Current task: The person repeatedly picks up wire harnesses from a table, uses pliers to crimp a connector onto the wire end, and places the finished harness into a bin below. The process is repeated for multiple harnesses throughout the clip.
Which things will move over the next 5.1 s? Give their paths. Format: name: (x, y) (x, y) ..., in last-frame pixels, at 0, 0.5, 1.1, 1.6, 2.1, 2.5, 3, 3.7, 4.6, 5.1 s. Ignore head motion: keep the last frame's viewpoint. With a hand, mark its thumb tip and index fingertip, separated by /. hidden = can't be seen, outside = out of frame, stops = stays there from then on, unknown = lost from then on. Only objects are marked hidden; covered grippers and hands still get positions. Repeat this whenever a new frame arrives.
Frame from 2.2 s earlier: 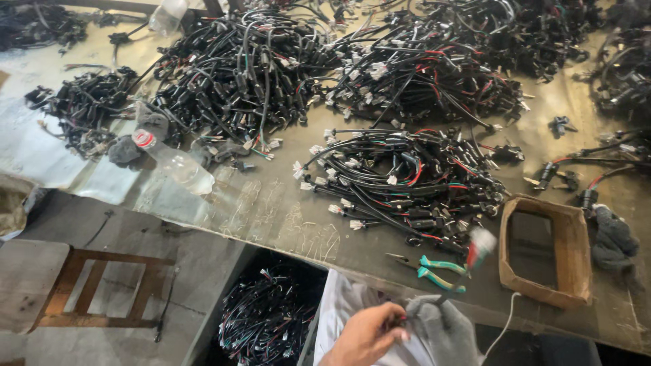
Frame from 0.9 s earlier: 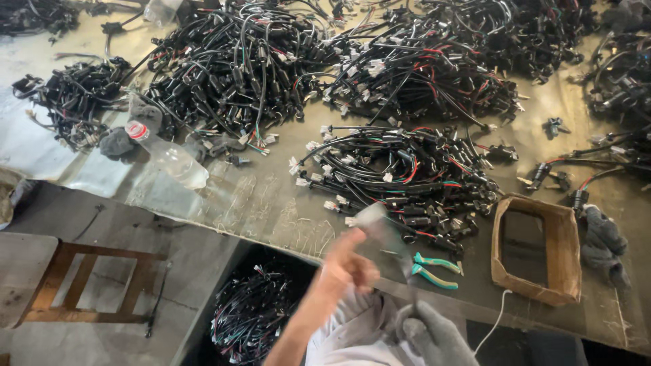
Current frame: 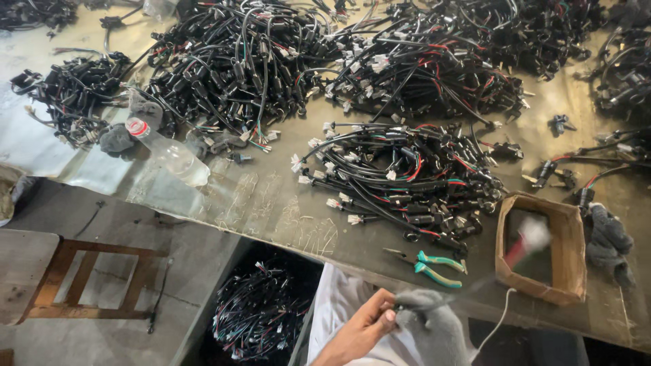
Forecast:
teal-handled needle-nose pliers: (430, 265) (430, 265) (430, 265) (439, 299) (438, 314) (412, 331) (413, 331) (412, 344) (408, 338) (411, 343)
black wire harness with white connector: (463, 292) (458, 304) (476, 302) (408, 241) (447, 277) (435, 286) (426, 273) (429, 274) (440, 287) (435, 275)
left hand: (393, 311)/(397, 310) (399, 322)/(401, 313) (399, 321)/(399, 306) (384, 305)/(381, 285) (402, 326)/(398, 307) (396, 322)/(394, 313) (390, 319)/(384, 303) (386, 321)/(383, 304) (386, 327)/(384, 308) (394, 319)/(386, 297)
right hand: (403, 316)/(407, 297) (404, 323)/(413, 307) (405, 316)/(404, 312) (421, 298)/(427, 282) (418, 307)/(414, 304) (402, 326)/(401, 319) (400, 336)/(405, 315) (399, 344)/(413, 315) (397, 338)/(397, 317) (395, 341)/(402, 335)

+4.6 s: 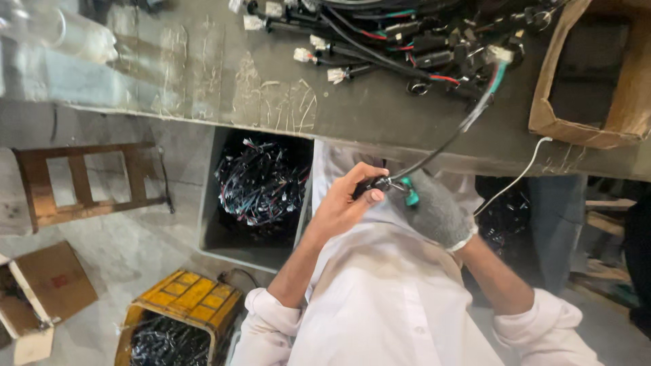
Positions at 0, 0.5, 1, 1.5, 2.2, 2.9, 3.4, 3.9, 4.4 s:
teal-handled needle-nose pliers: (411, 196) (414, 200) (429, 129) (444, 113) stops
black wire harness with white connector: (454, 138) (448, 124) hidden hidden hidden hidden hidden hidden hidden
black wire harness with white connector: hidden hidden hidden (434, 17) (414, 169) (411, 119) (464, 124) (469, 128) (471, 135)
left hand: (386, 196)/(383, 173) (394, 185)/(385, 161) (297, 184)/(262, 169) (418, 20)/(418, 6) (392, 158)/(378, 152) (368, 174)/(358, 137) (388, 182)/(389, 177) (400, 186)/(403, 177) (399, 188)/(404, 171)
right hand: (398, 199)/(398, 178) (397, 202)/(404, 195) (408, 147)/(427, 106) (452, 138)/(472, 120) (421, 178)/(417, 167) (416, 163)/(407, 166) (392, 185)/(393, 164) (407, 181)/(414, 167) (409, 177)/(408, 178)

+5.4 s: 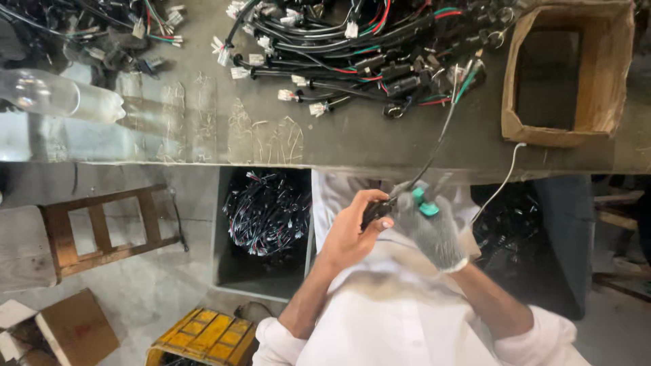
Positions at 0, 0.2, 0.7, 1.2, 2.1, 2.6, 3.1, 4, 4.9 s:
teal-handled needle-nose pliers: (426, 203) (409, 216) (411, 209) (409, 217) (392, 208) (404, 210) (415, 140) (424, 134) (424, 134)
black wire harness with white connector: (432, 155) (427, 156) (418, 149) (416, 142) (414, 135) (401, 145) hidden hidden hidden
black wire harness with white connector: hidden hidden hidden hidden hidden hidden hidden (364, 28) (451, 75)
left hand: (388, 219)/(381, 198) (387, 218)/(380, 198) (380, 214)/(375, 193) (378, 207)/(369, 187) (373, 201)/(360, 179) (363, 219)/(351, 199) (296, 178)/(286, 166) (319, 30)/(319, 24) (390, 167)/(378, 120)
right hand: (400, 202)/(398, 197) (395, 217)/(400, 199) (396, 220)/(401, 201) (396, 228)/(411, 209) (380, 215)/(385, 197) (387, 220)/(386, 199) (389, 155)/(410, 121) (428, 125)/(449, 90) (432, 143)/(414, 128)

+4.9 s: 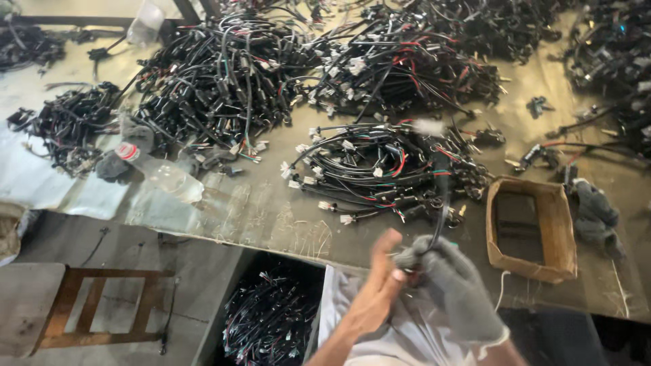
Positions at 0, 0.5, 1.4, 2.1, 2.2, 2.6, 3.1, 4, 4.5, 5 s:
teal-handled needle-nose pliers: (427, 255) (427, 255) (427, 255) (427, 255) (427, 255) (427, 255) (427, 255) (439, 303) (432, 318) (420, 331)
black wire harness with white connector: (442, 213) (441, 243) (372, 276) (464, 270) (448, 259) (453, 272) (435, 273) (429, 267) (439, 273) (447, 289)
left hand: (401, 269)/(393, 234) (411, 338)/(420, 308) (311, 256)/(315, 244) (393, 307)/(396, 299) (392, 304)/(396, 300) (397, 313)/(399, 302) (396, 318)/(401, 302) (394, 317)/(392, 295) (398, 321)/(392, 300) (390, 325)/(391, 312)
right hand: (431, 257)/(419, 244) (448, 263)/(434, 258) (409, 299)/(406, 299) (402, 304)/(404, 292) (401, 307)/(404, 294) (401, 314)/(409, 301) (406, 310)/(408, 307) (404, 300)/(403, 294) (409, 306)/(408, 302) (408, 324)/(407, 314)

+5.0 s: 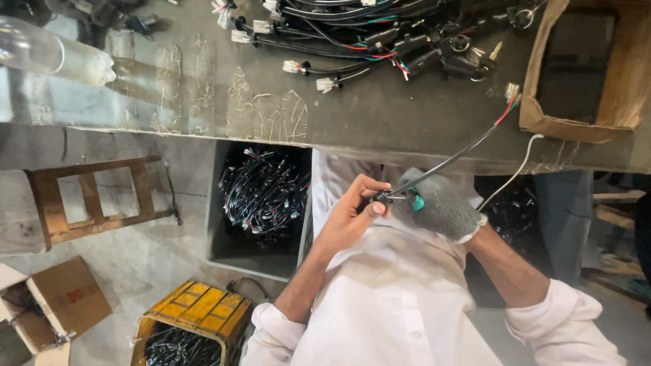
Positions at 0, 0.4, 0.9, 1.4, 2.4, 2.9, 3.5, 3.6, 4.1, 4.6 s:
teal-handled needle-nose pliers: (417, 201) (407, 207) (402, 204) (396, 196) (403, 195) (425, 118) (437, 112) stops
black wire harness with white connector: (456, 157) (437, 132) (433, 132) (434, 130) (429, 137) hidden hidden hidden hidden hidden
black wire harness with white connector: hidden hidden hidden hidden hidden hidden outside (377, 93) (391, 174) (364, 170)
left hand: (385, 205)/(386, 189) (382, 194)/(371, 174) (380, 191)/(370, 173) (378, 188)/(369, 165) (371, 196)/(364, 177) (287, 154)/(266, 141) (358, 25)/(372, 20) (393, 113)/(415, 100) (335, 147)/(325, 146) (271, 154)/(266, 136)
right hand: (404, 196)/(404, 187) (395, 216)/(407, 199) (389, 212)/(396, 178) (384, 203)/(395, 180) (385, 201)/(387, 182) (399, 135)/(420, 95) (451, 105)/(493, 56) (443, 130)/(449, 93) (399, 190)/(395, 184) (404, 186)/(402, 183)

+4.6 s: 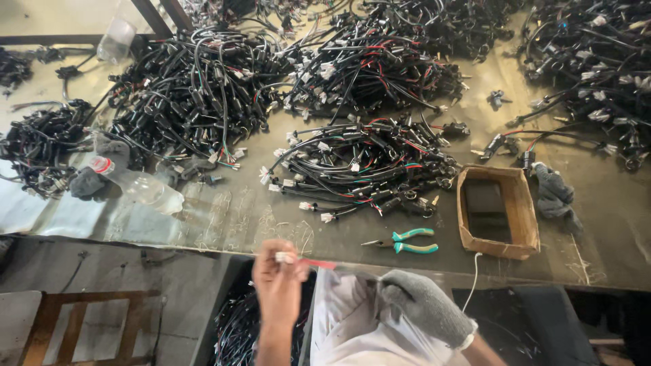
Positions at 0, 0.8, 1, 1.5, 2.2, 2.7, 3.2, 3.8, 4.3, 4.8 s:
teal-handled needle-nose pliers: (406, 242) (406, 242) (406, 242) (406, 242) (406, 242) (419, 293) (400, 323) (399, 318) (398, 328) (395, 327)
black wire harness with white connector: (356, 272) (396, 245) (411, 252) (418, 255) (405, 242) (419, 261) (419, 266) (410, 258) stops
left hand: (294, 255)/(292, 245) (371, 295)/(371, 286) (372, 299)/(376, 292) (385, 301)/(385, 288) (364, 272)/(368, 264) (379, 311)/(372, 292) (378, 315)/(374, 301) (373, 309)/(363, 293) stops
right hand: (386, 289)/(385, 288) (374, 292)/(377, 282) (377, 301)/(382, 289) (386, 301)/(393, 293) (396, 283)/(406, 263) (395, 290)/(389, 291) (385, 322)/(388, 297) (385, 324)/(391, 309) (387, 335)/(395, 331) (382, 331)/(387, 306)

